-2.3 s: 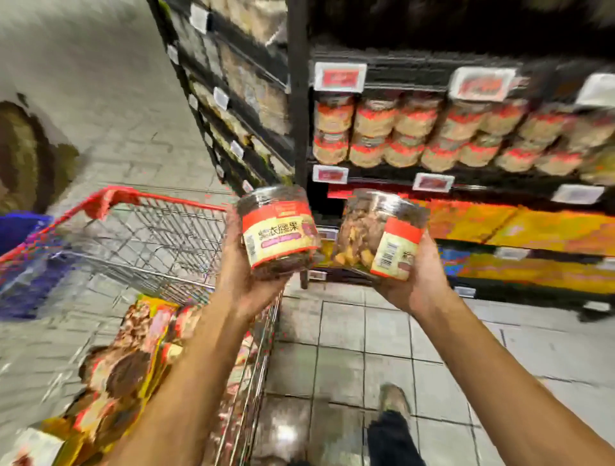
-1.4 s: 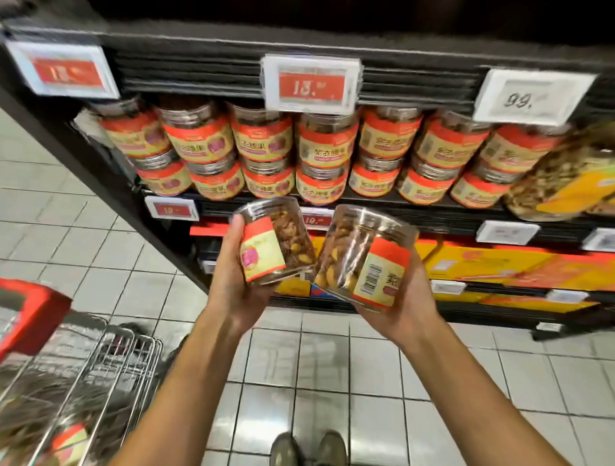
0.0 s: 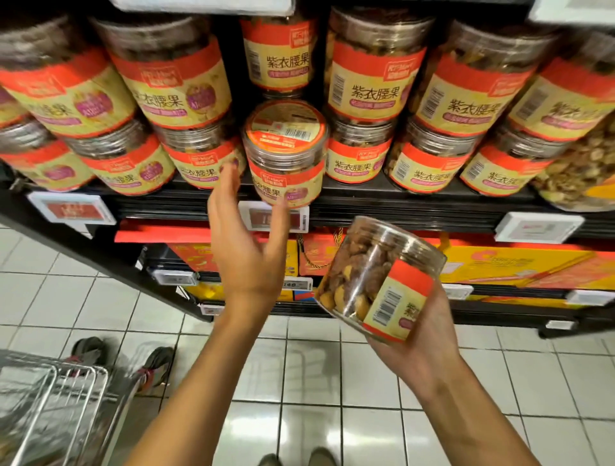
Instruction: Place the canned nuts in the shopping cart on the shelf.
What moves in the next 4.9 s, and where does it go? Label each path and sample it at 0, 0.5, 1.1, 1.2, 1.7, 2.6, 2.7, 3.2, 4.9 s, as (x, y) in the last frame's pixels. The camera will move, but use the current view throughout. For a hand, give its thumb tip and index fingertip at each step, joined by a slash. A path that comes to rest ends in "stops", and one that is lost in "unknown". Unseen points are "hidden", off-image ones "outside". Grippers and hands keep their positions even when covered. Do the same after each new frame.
cashew jar with red and yellow label: (285, 154) (284, 140) (283, 167) stops
cashew jar with red and yellow label: (381, 279) (402, 267) (278, 208) (270, 213) (261, 88) (259, 75) (259, 75) (259, 75) hidden
left hand: (283, 201)/(243, 169) (300, 224)/(306, 189) (257, 151)/(263, 159) (256, 165)/(248, 164) (145, 62)/(205, 51) (166, 176)/(205, 171) (88, 219)/(146, 221) unknown
right hand: (409, 254)/(377, 257) (426, 243)/(402, 251) (409, 181)/(321, 177) (396, 211)/(314, 209) (370, 77)/(317, 78) (332, 122)/(286, 131) (282, 154)/(228, 181) unknown

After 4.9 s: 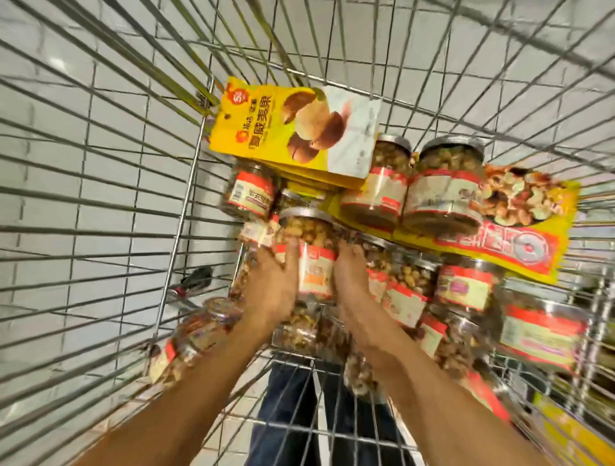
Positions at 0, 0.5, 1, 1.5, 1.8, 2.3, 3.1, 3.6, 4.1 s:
tall coated peanut jar with silver lid: (306, 255) (390, 296) (399, 296) (396, 301) (422, 290) outside hidden hidden hidden
tall coated peanut jar with silver lid: hidden (320, 257) (320, 251) (325, 253) (317, 246) outside hidden hidden hidden
left hand: (288, 240)/(268, 245) (395, 295)/(345, 268) (320, 247)/(301, 244) (343, 236)/(325, 246) (319, 221)/(321, 242) unknown
right hand: (339, 245)/(327, 248) (436, 281)/(386, 295) (444, 282)/(404, 283) (433, 284)/(409, 289) (465, 270)/(438, 274) outside unknown

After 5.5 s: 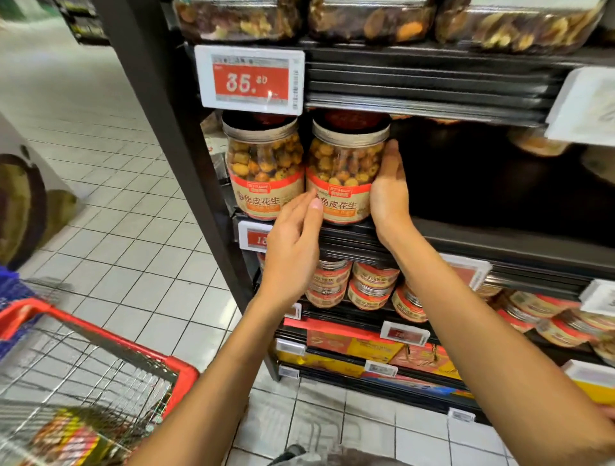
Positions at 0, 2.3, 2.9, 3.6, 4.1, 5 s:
tall coated peanut jar with silver lid: (346, 168) hidden hidden (331, 169) stops
tall coated peanut jar with silver lid: hidden outside outside outside outside (474, 196)
left hand: (315, 200)/(320, 185) outside outside outside (279, 379)/(358, 359) (456, 172)/(430, 181)
right hand: (389, 146)/(372, 143) outside outside outside outside/(601, 461) outside

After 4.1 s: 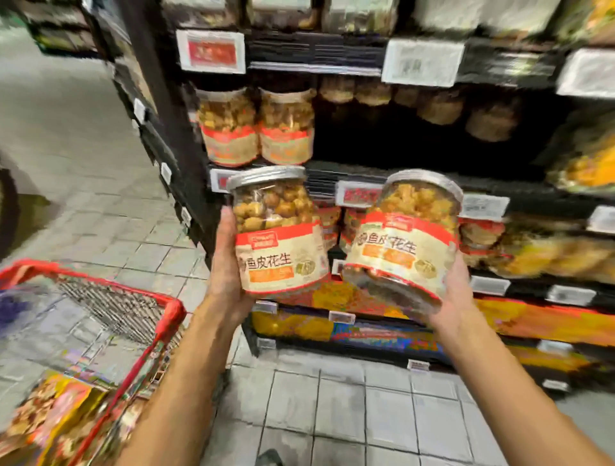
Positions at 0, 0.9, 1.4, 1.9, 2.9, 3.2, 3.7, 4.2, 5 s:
tall coated peanut jar with silver lid: (277, 233) (363, 136) (355, 134) stops
tall coated peanut jar with silver lid: (404, 240) (445, 190) (448, 176) (432, 162) (409, 141) (395, 142) stops
left hand: (234, 213)/(284, 215) (356, 120)/(350, 136) (333, 120)/(345, 134) (438, 136)/(427, 140) (397, 165)/(388, 153) (383, 164)/(373, 152) (324, 209)/(332, 203) outside outside
right hand: (440, 228)/(395, 228) (471, 173)/(443, 171) (474, 155)/(449, 155) (466, 124)/(439, 128) (452, 143)/(434, 142) (441, 145)/(426, 140) (405, 190)/(390, 193) outside (57, 411)/(72, 411)

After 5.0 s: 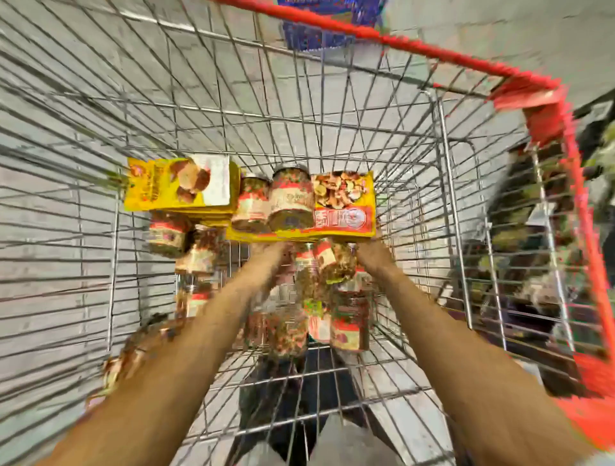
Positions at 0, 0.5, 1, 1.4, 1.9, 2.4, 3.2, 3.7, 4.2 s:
cashew jar with red and yellow label: (334, 259) (329, 259) (361, 234) (351, 249) (375, 226) outside hidden outside outside
cashew jar with red and yellow label: hidden hidden (344, 273) (336, 283) (284, 225) hidden hidden outside outside
left hand: (290, 245)/(296, 250) (309, 242)/(323, 248) (280, 250)/(289, 257) (320, 279)/(316, 285) (262, 206)/(292, 217) unknown
right hand: (360, 243)/(359, 248) (344, 243)/(345, 248) (379, 220)/(351, 218) (372, 237)/(347, 237) (415, 207)/(376, 210) outside unknown

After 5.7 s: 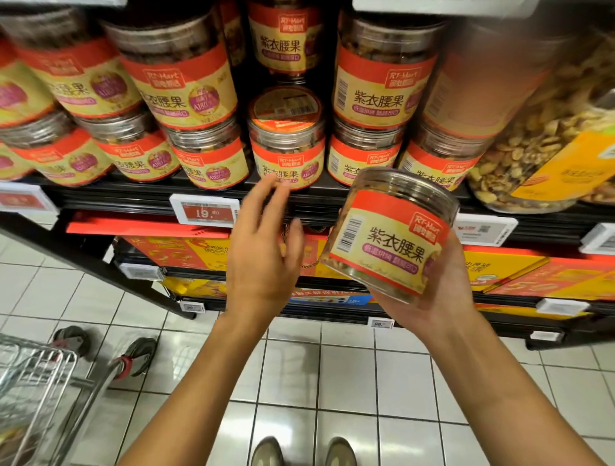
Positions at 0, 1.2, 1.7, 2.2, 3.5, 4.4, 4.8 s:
cashew jar with red and yellow label: (389, 235) (270, 72) (273, 70) (233, 35) hidden hidden hidden
cashew jar with red and yellow label: (286, 139) (276, 155) (276, 155) (276, 155) hidden hidden hidden
left hand: (289, 215)/(286, 189) (188, 73)/(225, 43) (231, 136)/(260, 114) (58, 230)/(108, 208) outside unknown
right hand: (424, 205)/(391, 214) (338, 81)/(303, 124) (336, 117)/(307, 140) (272, 170)/(235, 177) outside unknown

